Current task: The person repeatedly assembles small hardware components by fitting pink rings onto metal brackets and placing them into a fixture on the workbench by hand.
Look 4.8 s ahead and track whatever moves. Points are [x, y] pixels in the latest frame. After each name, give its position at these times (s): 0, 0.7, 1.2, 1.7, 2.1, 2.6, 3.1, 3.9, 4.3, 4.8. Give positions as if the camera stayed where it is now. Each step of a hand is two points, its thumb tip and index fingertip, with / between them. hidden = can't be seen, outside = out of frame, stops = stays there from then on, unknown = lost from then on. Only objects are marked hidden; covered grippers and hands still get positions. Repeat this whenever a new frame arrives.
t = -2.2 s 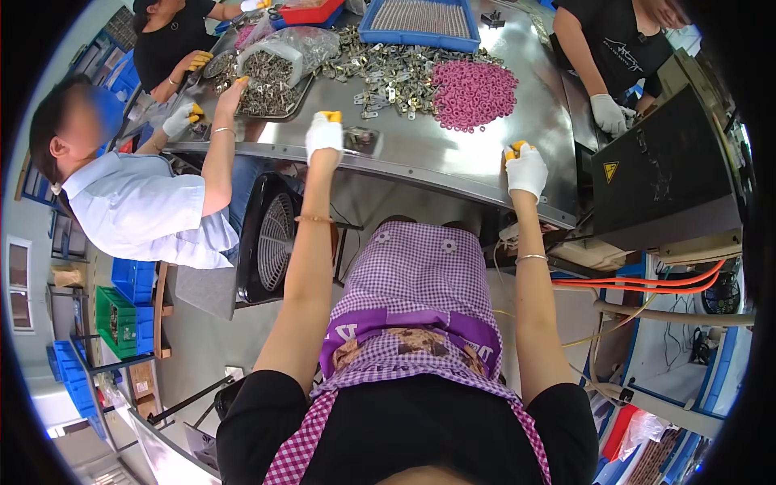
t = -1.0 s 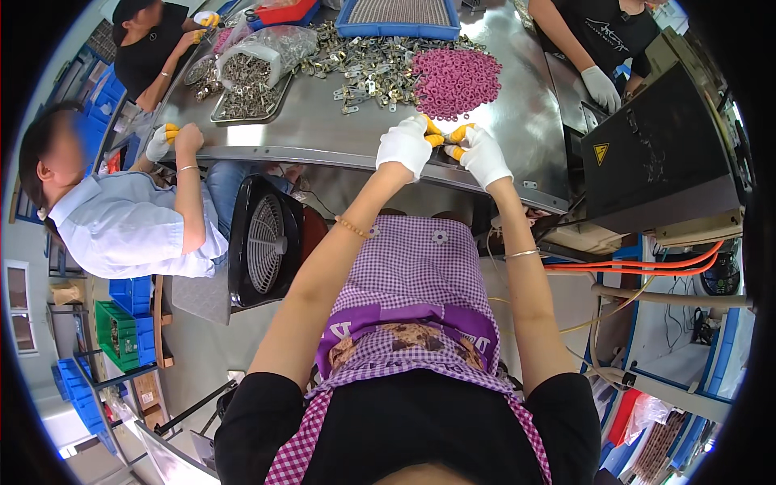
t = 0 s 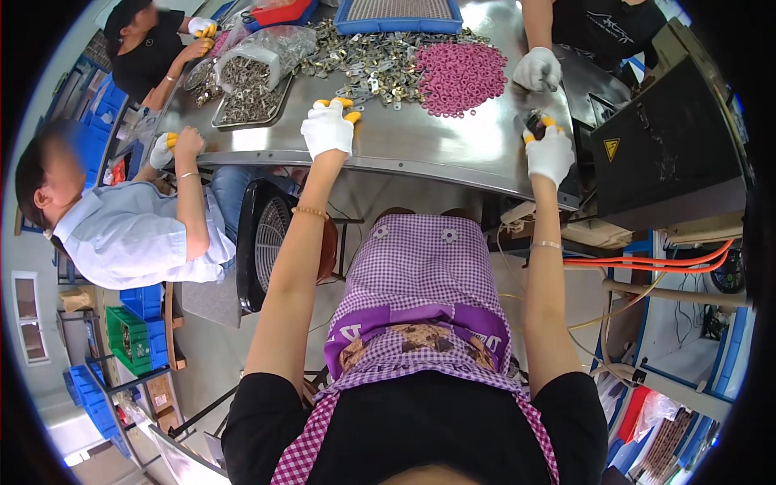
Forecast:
square metal assembly fixture: [536, 124] [557, 101] hidden hidden hidden hidden hidden hidden hidden hidden
square metal assembly fixture: hidden hidden [304, 148] [304, 148] [304, 148] [304, 148] [304, 148] [426, 143] [456, 150] [455, 147]
left hand: [351, 113]/[338, 102] [440, 148]/[434, 138] [438, 145]/[427, 139] [435, 141]/[427, 138] [435, 146]/[429, 139] [431, 149]/[425, 141] [417, 138]/[413, 130] [394, 125]/[391, 122] [398, 143]/[392, 136] [445, 127]/[437, 122]
right hand: [531, 134]/[543, 124] [518, 119]/[529, 103] [480, 142]/[484, 137] [490, 139]/[496, 139] [490, 143]/[495, 143] [490, 145]/[494, 144] [489, 145]/[494, 144] [497, 151]/[499, 146] [481, 129]/[485, 120] [462, 145]/[461, 135]

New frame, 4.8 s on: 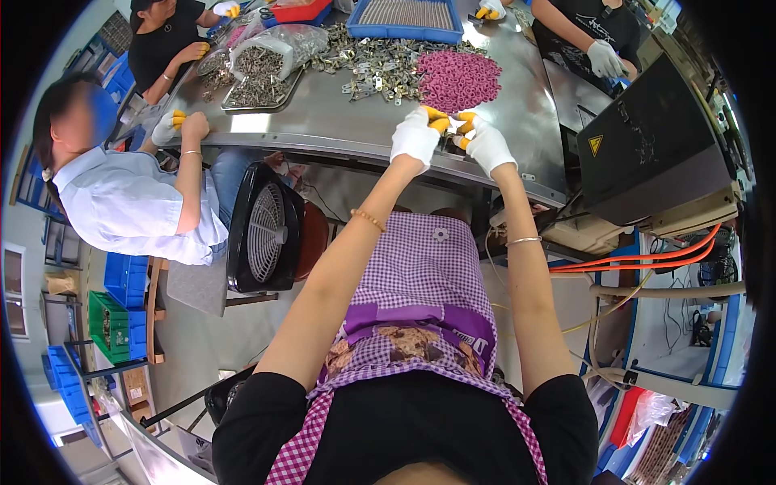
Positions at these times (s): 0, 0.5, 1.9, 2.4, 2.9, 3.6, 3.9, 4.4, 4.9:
square metal assembly fixture: [451, 142] [455, 145] [531, 124] [531, 121] hidden hidden hidden hidden hidden
square metal assembly fixture: hidden hidden [336, 128] [336, 128] [336, 128] [336, 128] [335, 128] [431, 141] [431, 141]
left hand: [442, 122]/[436, 118] [445, 129]/[437, 114] [484, 436]/[490, 471] [400, 227]/[394, 222] [362, 234]/[358, 232] [341, 167]/[337, 162] [317, 97]/[312, 101] [371, 107]/[361, 96] [365, 101]/[358, 97]
right hand: [458, 141]/[457, 133] [460, 159]/[469, 141] [527, 129]/[540, 127] [524, 126]/[540, 122] [485, 239]/[492, 237] [506, 209]/[510, 213] [503, 111]/[507, 104] [495, 109]/[497, 104] [457, 121]/[460, 117]

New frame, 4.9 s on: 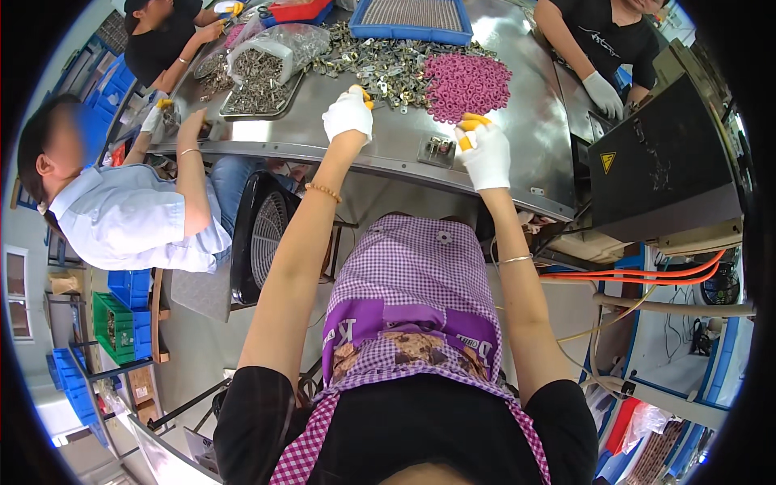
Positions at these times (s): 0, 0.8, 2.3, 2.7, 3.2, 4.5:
square metal assembly fixture: [438, 150] [436, 152] [564, 113] hidden hidden hidden
square metal assembly fixture: hidden [458, 155] [458, 155] [458, 155] [458, 157] [537, 121]
left hand: [368, 107]/[361, 103] [430, 140]/[423, 134] [393, 130]/[387, 124] [402, 138]/[397, 131] [439, 135]/[433, 130] [382, 117]/[381, 118]
right hand: [464, 132]/[468, 127] [442, 152]/[447, 141] [481, 123]/[484, 117] [475, 132]/[479, 127] [465, 157]/[465, 147] [535, 129]/[549, 129]

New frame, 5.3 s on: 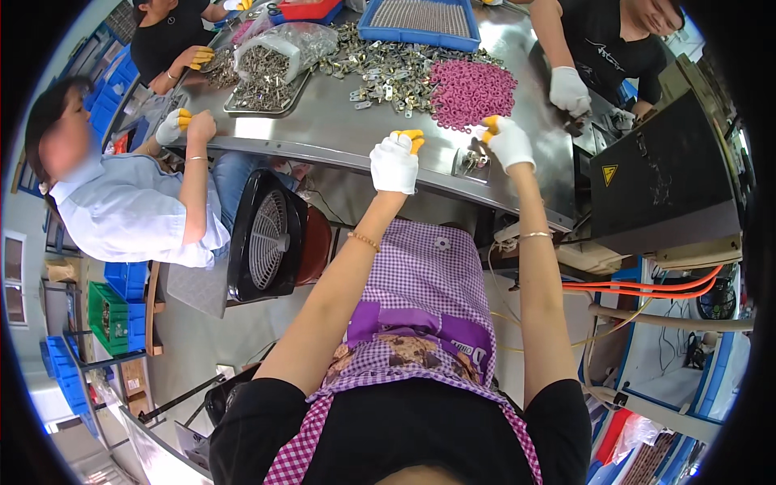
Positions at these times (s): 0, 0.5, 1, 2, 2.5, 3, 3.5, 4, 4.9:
square metal assembly fixture: [472, 164] [470, 167] [472, 167] [539, 134] [540, 131] [557, 127] hidden hidden hidden
square metal assembly fixture: hidden hidden hidden [349, 142] [475, 167] [475, 167] [475, 167] [477, 167] [484, 169]
left hand: [416, 146]/[410, 140] [414, 148]/[407, 140] [466, 157]/[457, 152] [328, 118]/[323, 123] [355, 112]/[349, 105] [411, 142]/[406, 134] [416, 146]/[412, 139] [419, 147]/[416, 138] [468, 156]/[460, 150]
right hand: [483, 132]/[486, 127] [485, 157]/[488, 150] [477, 169]/[480, 155] [536, 140]/[549, 140] [533, 137]/[548, 135] [508, 125]/[516, 113] [492, 122]/[494, 117] [493, 160]/[497, 151] [482, 171]/[485, 158]

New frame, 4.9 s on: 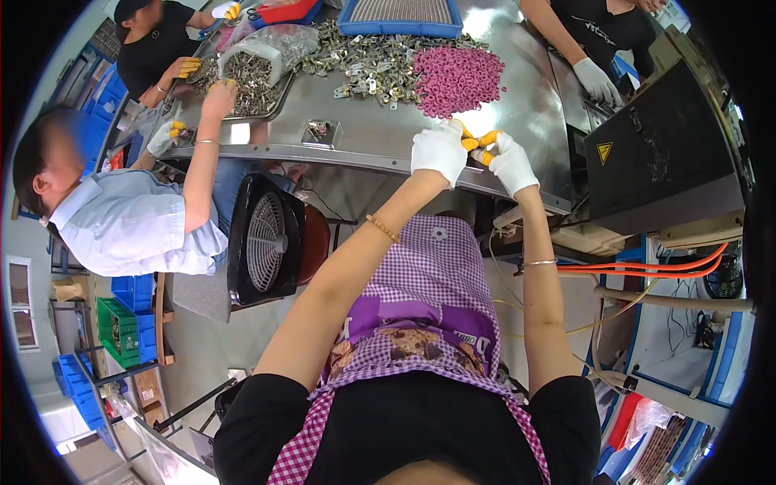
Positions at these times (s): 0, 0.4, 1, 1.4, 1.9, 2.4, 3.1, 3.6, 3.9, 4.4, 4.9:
square metal assembly fixture: [478, 155] [479, 157] [535, 118] [540, 119] [581, 110] hidden hidden hidden hidden hidden hidden
square metal assembly fixture: [319, 132] [319, 132] [324, 135] [471, 152] [471, 152] [471, 152] [506, 163] [547, 136] [544, 120] [540, 117] [540, 115]
square metal assembly fixture: hidden hidden hidden hidden [303, 131] [303, 131] [303, 131] [311, 131] [316, 132] [464, 152] [464, 152]
left hand: [460, 144]/[452, 138] [464, 143]/[456, 135] [307, 99]/[298, 102] [387, 111]/[380, 98] [396, 133]/[389, 126] [398, 138]/[393, 133] [467, 144]/[461, 137] [342, 82]/[323, 73] [319, 102]/[312, 105] [378, 105]/[373, 97] [425, 135]/[428, 128]
right hand: [475, 158]/[478, 145] [478, 162]/[484, 141] [533, 126]/[547, 118] [534, 124]/[549, 118] [502, 106]/[509, 101] [497, 142]/[500, 137] [482, 158]/[485, 145] [519, 135]/[534, 132] [530, 122]/[546, 120] [530, 122]/[546, 118] [532, 120]/[547, 113]

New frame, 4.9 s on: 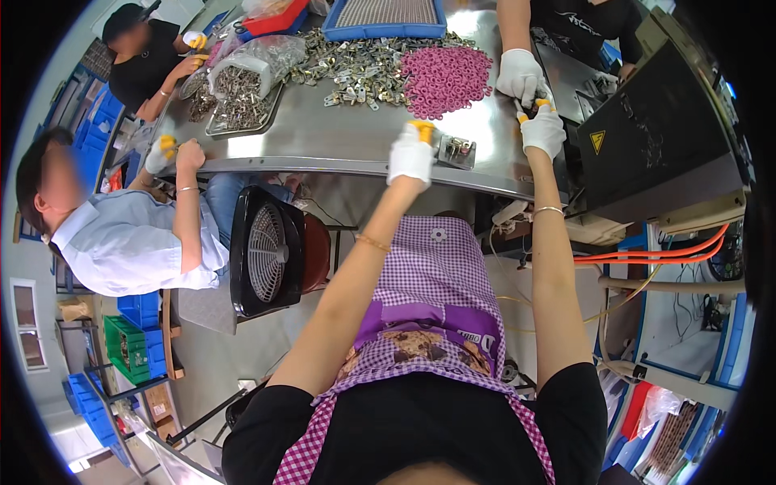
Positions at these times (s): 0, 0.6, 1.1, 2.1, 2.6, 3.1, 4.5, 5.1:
square metal assembly fixture: [456, 152] [456, 152] [461, 154] [470, 154] [473, 158] [525, 110] hidden [531, 109]
square metal assembly fixture: hidden hidden [296, 141] [296, 141] [296, 141] [299, 142] [468, 154] [468, 154]
left hand: [420, 137]/[423, 130] [400, 144]/[390, 137] [396, 145]/[389, 136] [453, 138]/[449, 134] [460, 141]/[456, 130] [281, 116]/[276, 123] [418, 138]/[415, 133] [413, 146]/[409, 136]
right hand: [526, 115]/[541, 108] [490, 99]/[494, 96] [480, 148]/[482, 140] [471, 153]/[474, 142] [469, 166]/[474, 146] [526, 117]/[541, 113] unknown

